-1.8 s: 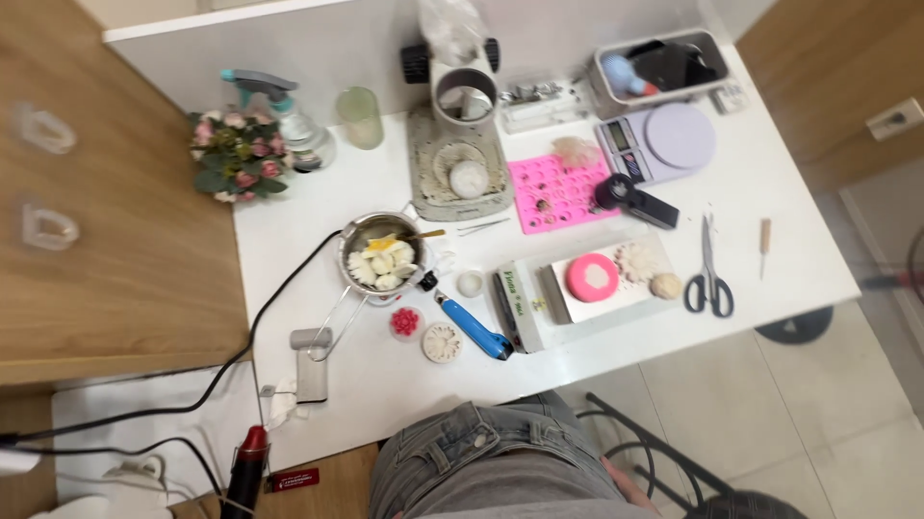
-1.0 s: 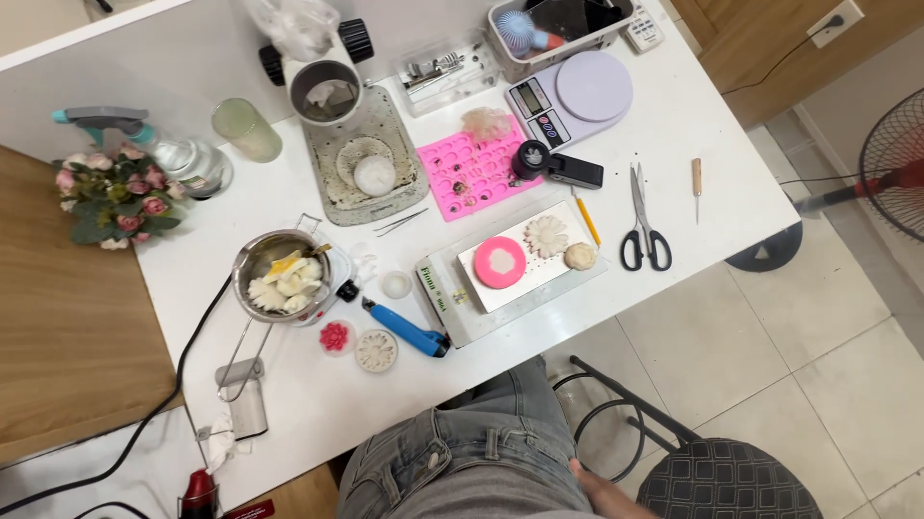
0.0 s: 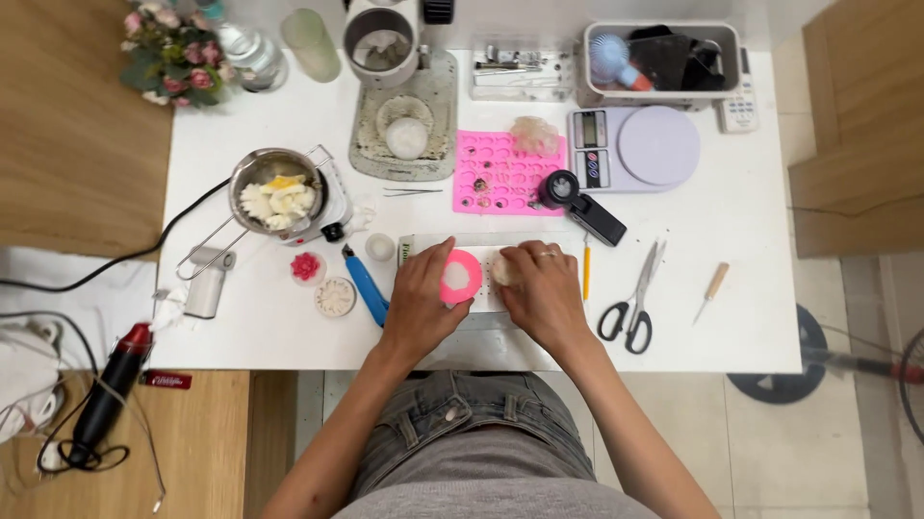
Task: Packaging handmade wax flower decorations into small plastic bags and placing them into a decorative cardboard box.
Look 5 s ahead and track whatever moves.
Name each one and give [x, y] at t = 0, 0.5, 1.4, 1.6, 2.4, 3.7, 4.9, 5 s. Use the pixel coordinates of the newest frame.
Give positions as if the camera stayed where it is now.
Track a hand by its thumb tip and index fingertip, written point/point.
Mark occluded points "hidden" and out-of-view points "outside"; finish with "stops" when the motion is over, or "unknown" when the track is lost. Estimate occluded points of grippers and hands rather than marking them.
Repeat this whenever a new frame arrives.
round pink silicone mold: [459, 275] [464, 272] [515, 261] [637, 249] [639, 265] stops
round cream wax flower: [502, 268] [496, 272] [484, 278] [484, 278] [484, 278] [484, 278] [488, 270] [488, 270]
wooden-handled awl: [713, 288] [713, 288] [713, 288] [713, 288] [713, 288] [713, 288] [532, 279] [529, 279]
left hand: [467, 301]/[451, 241] [479, 299]/[434, 226] [461, 250]/[457, 226] [425, 278]/[420, 293] [430, 277]/[430, 281] [519, 299]/[525, 300] [486, 291]/[476, 253] [486, 290]/[476, 254]
right hand: [502, 290]/[507, 255] [477, 262]/[462, 251] [542, 246]/[526, 236] [648, 248]/[660, 240] [524, 183]/[520, 181] [608, 284]/[607, 281] [519, 274]/[523, 271] [513, 275]/[518, 271]

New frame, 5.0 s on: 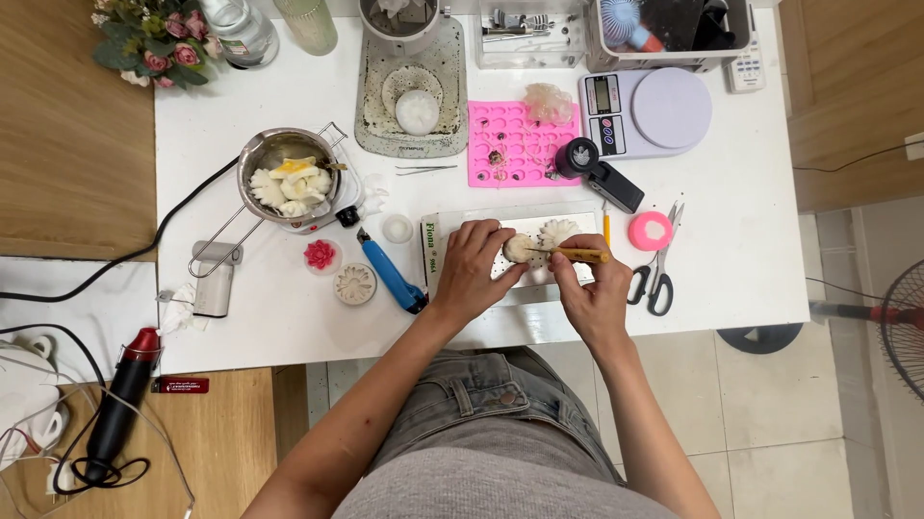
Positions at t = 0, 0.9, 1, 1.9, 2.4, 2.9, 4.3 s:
wooden-handled awl: [572, 254] [548, 248] [548, 247] [554, 243] [587, 254] hidden [609, 258]
left hand: [523, 269]/[511, 233] [521, 268]/[511, 235] [521, 268]/[511, 235] [522, 268]/[513, 235] [524, 268]/[511, 235] [478, 244]/[491, 218] [514, 273]/[512, 232]
right hand: [559, 251]/[563, 247] [532, 250]/[540, 243] [531, 250]/[540, 242] [540, 248]/[545, 238] [574, 256]/[577, 245] [618, 264]/[625, 234] [532, 252]/[532, 247]

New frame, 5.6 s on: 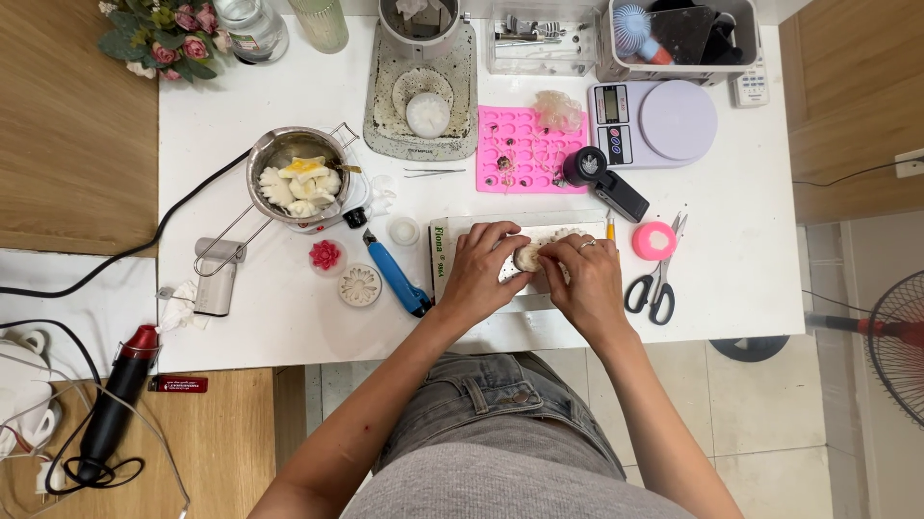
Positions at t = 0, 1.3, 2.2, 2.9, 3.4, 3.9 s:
round cream wax flower: [528, 257] [568, 262] [508, 256] [472, 277] hidden hidden
left hand: [528, 278]/[526, 242] [555, 275]/[571, 240] [519, 277]/[509, 241] [447, 322]/[433, 338] [351, 437]/[339, 434] outside
right hand: [544, 260]/[543, 254] [569, 279]/[583, 237] [623, 289]/[633, 257] [553, 304]/[556, 299] unknown

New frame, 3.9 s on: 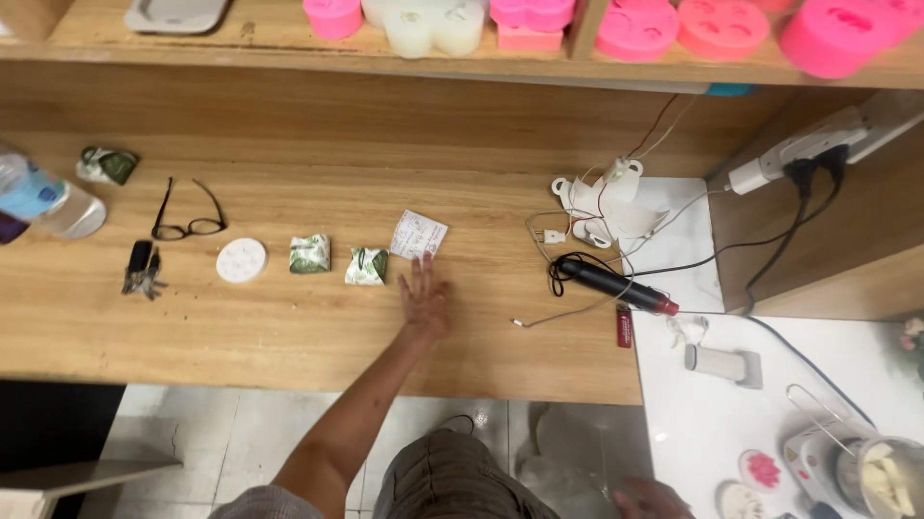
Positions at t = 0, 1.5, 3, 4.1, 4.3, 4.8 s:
small printed plastic bag: [419, 235] outside outside outside outside outside
left hand: [443, 312]/[443, 285] outside outside outside outside outside

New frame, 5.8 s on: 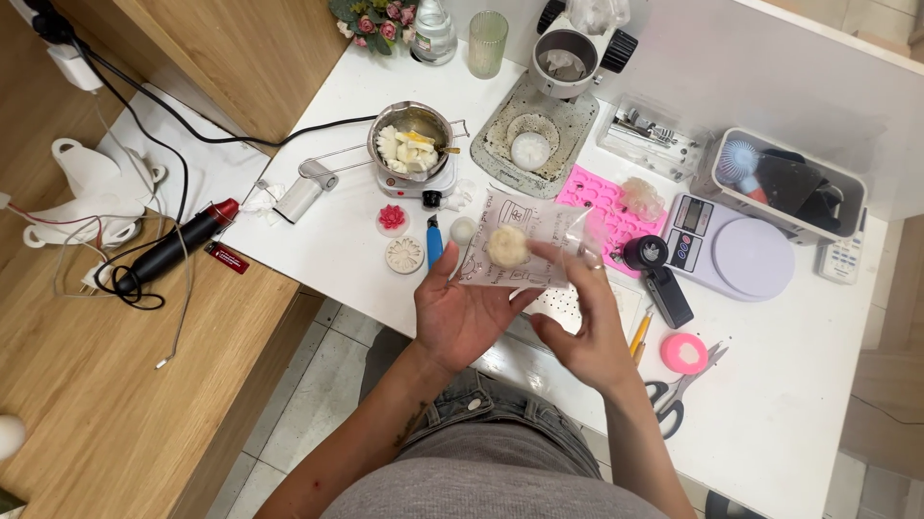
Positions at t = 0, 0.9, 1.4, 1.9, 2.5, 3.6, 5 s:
round cream wax flower: [507, 245] [530, 278] [518, 262] [505, 311] [520, 260] [518, 261] [529, 285]
small printed plastic bag: [527, 242] [531, 266] [533, 261] [516, 292] [531, 257] [531, 246] [544, 278]
left hand: [448, 241]/[511, 222] [494, 237]/[493, 236] [502, 245]/[501, 229] [518, 242]/[515, 218] [503, 248]/[519, 246] [498, 247]/[512, 249] [523, 279]/[517, 263]
right hand: [546, 323]/[536, 249] [585, 253]/[608, 205] [579, 259]/[576, 242] [551, 271]/[543, 280] [578, 252]/[574, 247] [581, 227]/[591, 202] [579, 242]/[574, 225]

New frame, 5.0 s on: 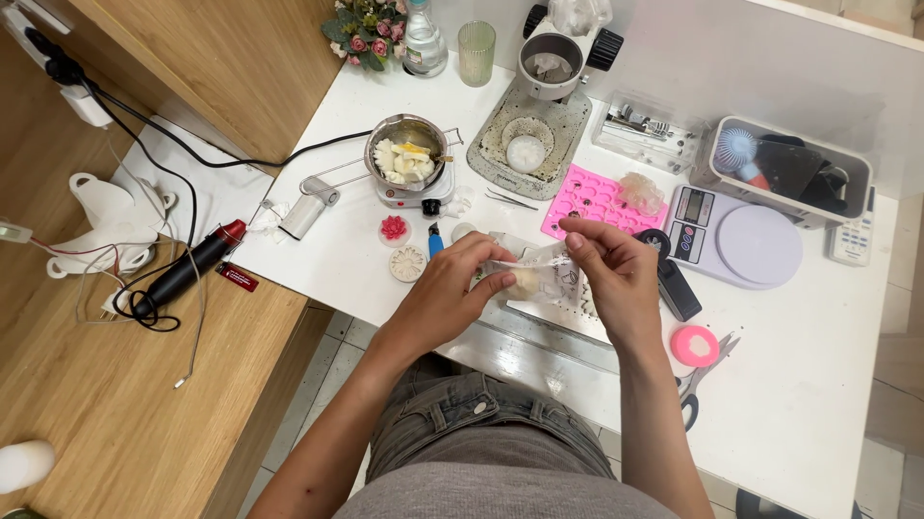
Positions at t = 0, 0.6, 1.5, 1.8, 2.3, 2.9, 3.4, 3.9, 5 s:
round cream wax flower: [523, 283] [516, 305] [437, 286] [382, 301] [193, 431] [98, 508] [191, 448] [246, 375] [328, 308]
small printed plastic bag: [537, 275] [520, 295] [438, 282] [379, 300] [187, 429] [97, 507] [188, 445] [243, 374] [330, 306]
left hand: [514, 276]/[510, 262] [521, 310]/[521, 269] [428, 296]/[416, 261] [377, 324]/[360, 301] [174, 466]/[153, 440] outside [138, 482]/[143, 463] [151, 420]/[159, 405] [169, 330]/[162, 316]
right hand: [569, 238]/[564, 222] [541, 253]/[547, 259] [486, 268]/[440, 267] [396, 328]/[387, 301] [219, 437]/[208, 416] outside/[120, 493] [227, 447]/[217, 422] [255, 388]/[249, 367] [318, 323]/[345, 285]

